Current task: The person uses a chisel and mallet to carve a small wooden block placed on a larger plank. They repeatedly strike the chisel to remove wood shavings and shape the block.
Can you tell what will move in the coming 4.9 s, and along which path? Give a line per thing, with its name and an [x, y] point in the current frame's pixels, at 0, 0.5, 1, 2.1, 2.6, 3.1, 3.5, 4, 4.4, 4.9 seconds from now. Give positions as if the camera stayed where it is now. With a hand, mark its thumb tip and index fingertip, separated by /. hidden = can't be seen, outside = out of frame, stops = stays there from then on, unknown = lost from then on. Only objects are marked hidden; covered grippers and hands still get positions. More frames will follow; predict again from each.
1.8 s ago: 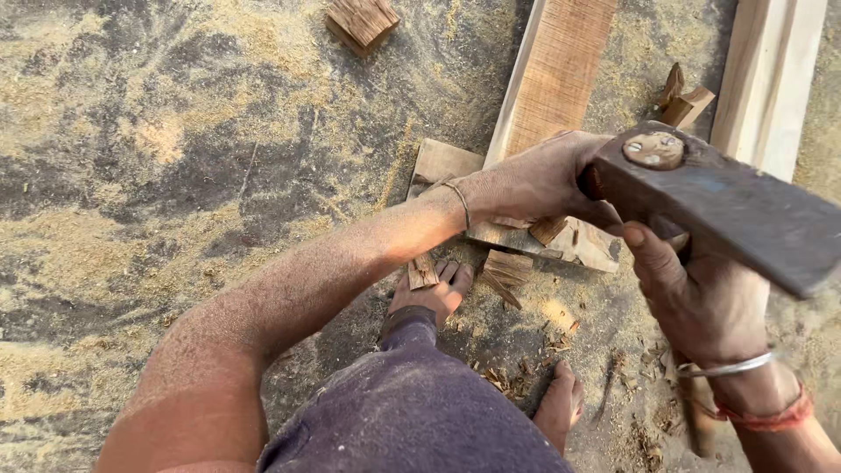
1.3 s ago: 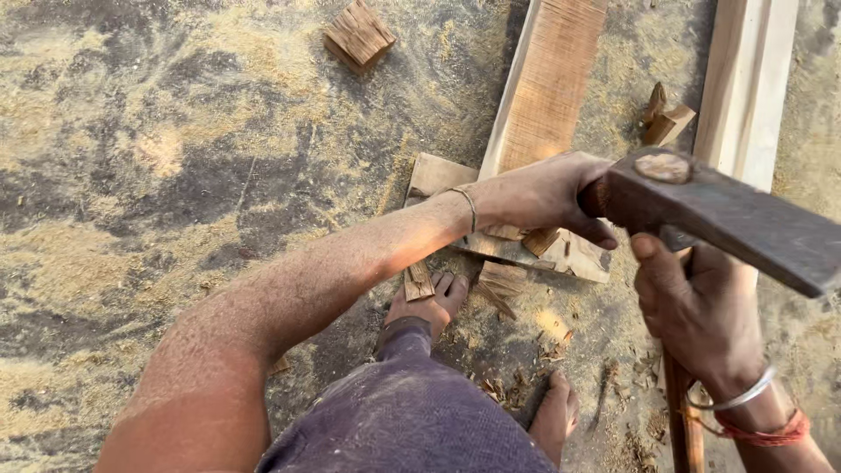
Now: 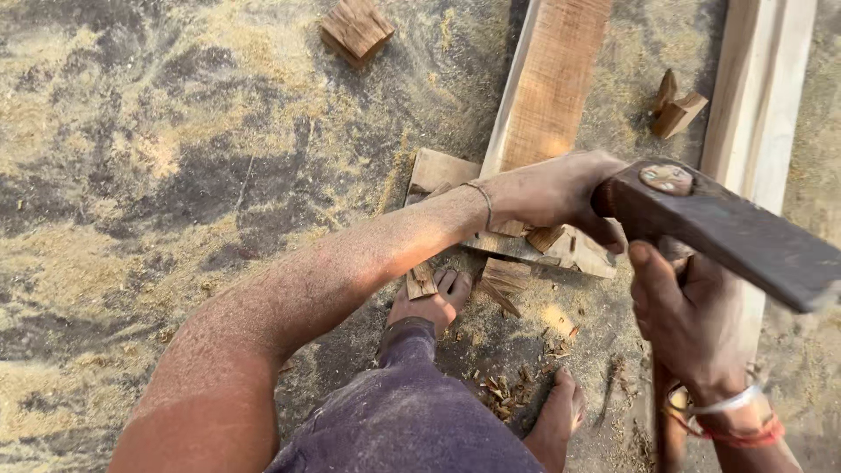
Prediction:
wooden-handled chisel: [605, 198] [543, 188] [628, 125] [610, 210] [633, 210] [593, 215] [598, 194] [598, 201] [592, 218] [573, 169]
iron adze hammer with wooden handle: [710, 230] [716, 287] [777, 310] [743, 198] [802, 221] [787, 233] [796, 230] [771, 212] [735, 251] [758, 256]
left hand: [623, 254]/[631, 214] [568, 222]/[579, 178] [653, 187]/[661, 108] [613, 253]/[640, 185] [628, 248]/[653, 180] [594, 252]/[621, 195] [602, 233]/[628, 170] [594, 242]/[618, 178] [596, 252]/[617, 203] [597, 220]/[596, 156]
right hand: [646, 253]/[656, 271] [632, 279]/[636, 294] [728, 298]/[710, 313] [709, 269]/[702, 309] [765, 274]/[732, 333] [722, 287]/[717, 288] [749, 281]/[707, 334] [698, 269]/[692, 317] [654, 268]/[671, 307] [685, 286]/[680, 319]

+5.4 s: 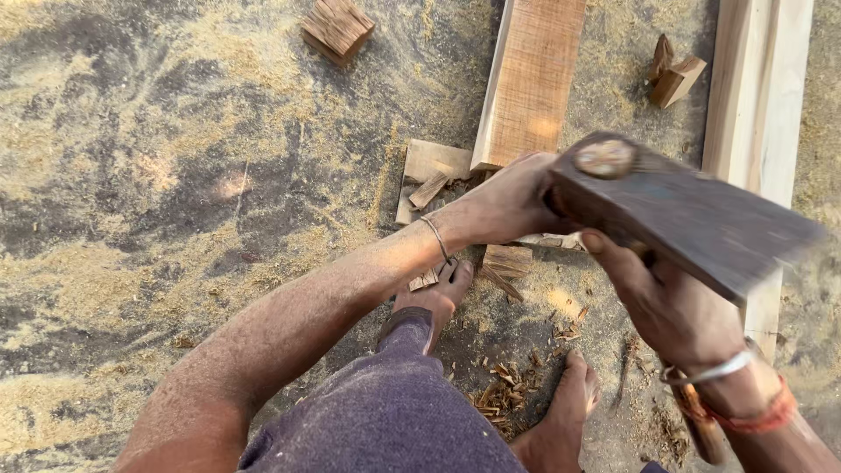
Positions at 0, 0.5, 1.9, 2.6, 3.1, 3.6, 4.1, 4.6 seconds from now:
wooden-handled chisel: [556, 200] [562, 222] [586, 195] [555, 98] [613, 182] [583, 185] [591, 184] [600, 158]
iron adze hammer with wooden handle: [677, 217] [671, 243] [716, 230] [758, 221] [754, 194] [700, 205] [719, 202] [755, 202]
left hand: [589, 233]/[601, 198] [586, 271]/[613, 224] [585, 232]/[602, 192] [568, 161]/[574, 101] [610, 226]/[629, 176] [599, 225]/[613, 180] [590, 224]/[605, 193] [596, 210]/[616, 159]
right hand: [597, 244]/[619, 211] [597, 264]/[618, 282] [628, 237]/[627, 262] [684, 247]/[676, 287] [712, 245]/[691, 299] [626, 239]/[635, 236] [627, 224]/[636, 253] [698, 242]/[712, 291]

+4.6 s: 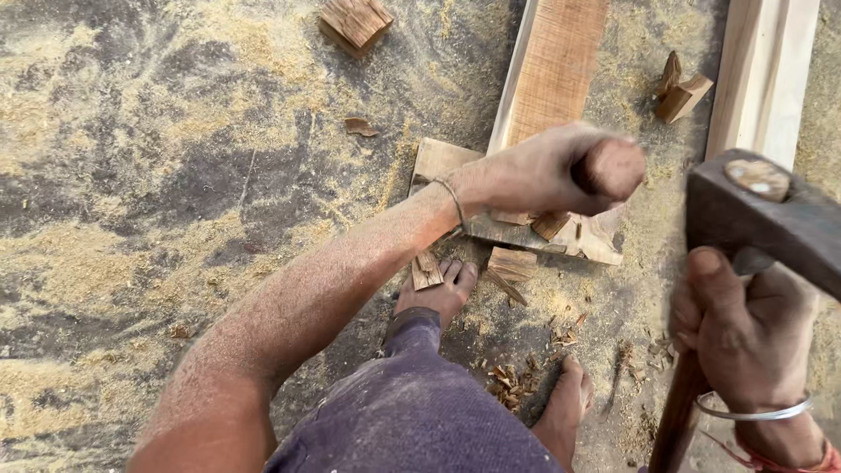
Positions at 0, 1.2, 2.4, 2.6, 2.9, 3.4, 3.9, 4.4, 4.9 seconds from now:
wooden-handled chisel: [611, 168] [607, 177] [599, 161] [591, 162] [569, 178] [632, 185] [638, 178] [632, 153] [588, 199]
iron adze hammer with wooden handle: [762, 221] [733, 188] [767, 187] [781, 181] [705, 203] [754, 180] [793, 191] [799, 179] [712, 237]
left hand: [604, 220]/[626, 170] [610, 219]/[626, 179] [609, 208]/[618, 165] [603, 211]/[609, 148] [600, 218]/[608, 183] [624, 226]/[651, 186] [623, 217]/[634, 192] [624, 202]/[636, 164] [606, 230]/[620, 199]
right hand: [705, 256]/[714, 304] [685, 254]/[694, 291] [737, 257]/[723, 318] [758, 263]/[726, 321] [629, 255]/[654, 275] [700, 252]/[687, 271] [730, 257]/[711, 266] [761, 245]/[740, 305] [656, 272]/[667, 267]

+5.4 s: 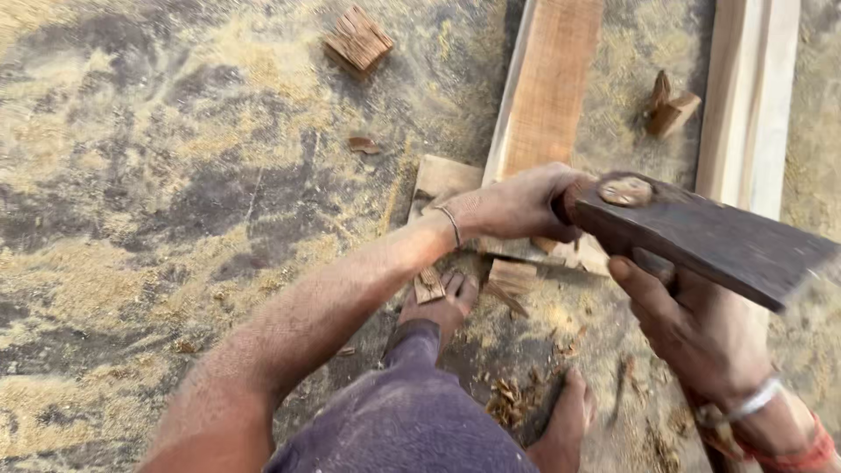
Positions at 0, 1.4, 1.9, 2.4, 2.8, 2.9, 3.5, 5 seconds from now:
wooden-handled chisel: [569, 204] [620, 197] [609, 183] [606, 207] [585, 203] [597, 228] [604, 215] [583, 186]
iron adze hammer with wooden handle: [696, 239] [741, 181] [736, 212] [745, 206] [745, 200] [759, 201] [764, 241] [705, 226]
left hand: [577, 237]/[587, 221] [609, 231]/[632, 201] [601, 226]/[621, 190] [599, 242]/[613, 210] [589, 247]/[604, 213] [597, 263]/[614, 224] [588, 263]/[609, 237] [573, 219]/[603, 189]
right hand: [623, 271]/[641, 248] [697, 244]/[699, 285] [674, 244]/[683, 287] [700, 250]/[692, 302] [703, 265]/[704, 312] [731, 272]/[711, 324] [711, 259]/[688, 301] [632, 241]/[628, 268]

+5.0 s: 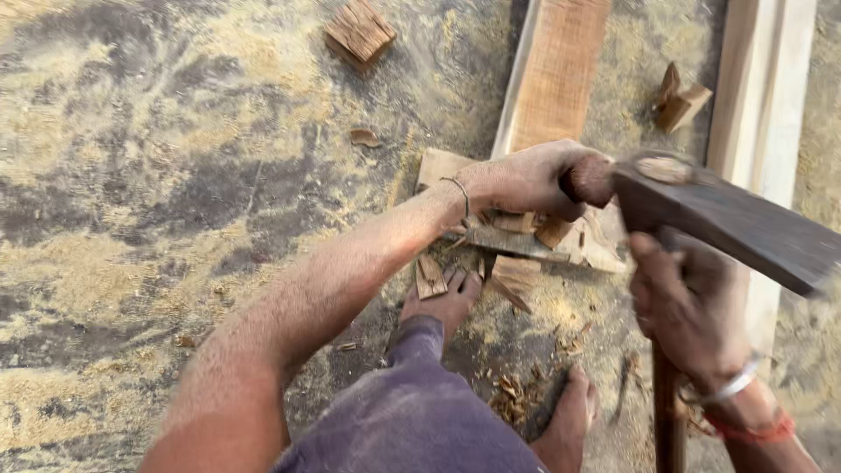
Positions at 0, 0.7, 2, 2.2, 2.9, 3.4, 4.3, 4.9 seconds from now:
wooden-handled chisel: [590, 180] [581, 180] [609, 176] [597, 197] [580, 205] [599, 208] [613, 193] [605, 192]
iron adze hammer with wooden handle: [716, 221] [690, 214] [757, 226] [759, 229] [698, 226] [722, 240] [769, 217] [747, 231]
left hand: [579, 214]/[611, 183] [585, 217]/[622, 183] [603, 228]/[625, 208] [601, 222]/[626, 205] [593, 239]/[625, 212] [583, 242]/[618, 219] [591, 235]/[641, 175] [585, 224]/[630, 202]
right hand: [640, 236]/[636, 264] [620, 243]/[642, 278] [680, 248]/[673, 293] [696, 265]/[686, 296] [618, 241]/[629, 255] [638, 248]/[639, 274] [719, 259]/[691, 301] [674, 243]/[675, 267]

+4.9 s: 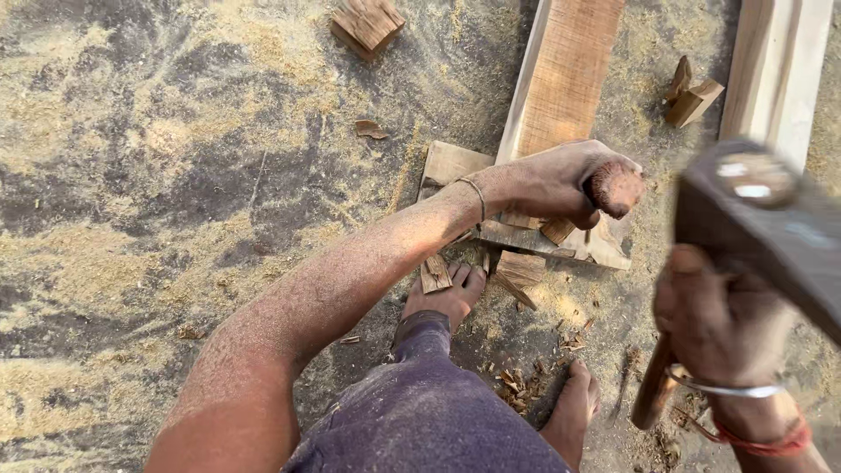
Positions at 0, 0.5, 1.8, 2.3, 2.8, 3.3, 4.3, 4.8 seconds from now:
wooden-handled chisel: [614, 187] [626, 178] [597, 184] [580, 166] [571, 181] [569, 154] [574, 168] [562, 205]
iron adze hammer with wooden handle: [762, 230] [781, 201] [711, 222] [766, 231] [700, 204] [722, 193] [702, 196] [775, 241]
left hand: [592, 219]/[639, 198] [597, 225]/[649, 161] [586, 211]/[618, 182] [580, 210]/[612, 145] [580, 211]/[612, 200] [572, 206]/[607, 160] [580, 210]/[612, 188] [566, 260]/[601, 212]
right hand: [687, 241]/[686, 265] [720, 236]/[706, 291] [635, 241]/[652, 271] [695, 248]/[670, 291] [626, 224]/[636, 193] [639, 229]/[642, 216] [642, 228]/[642, 213] [688, 267]/[680, 268]

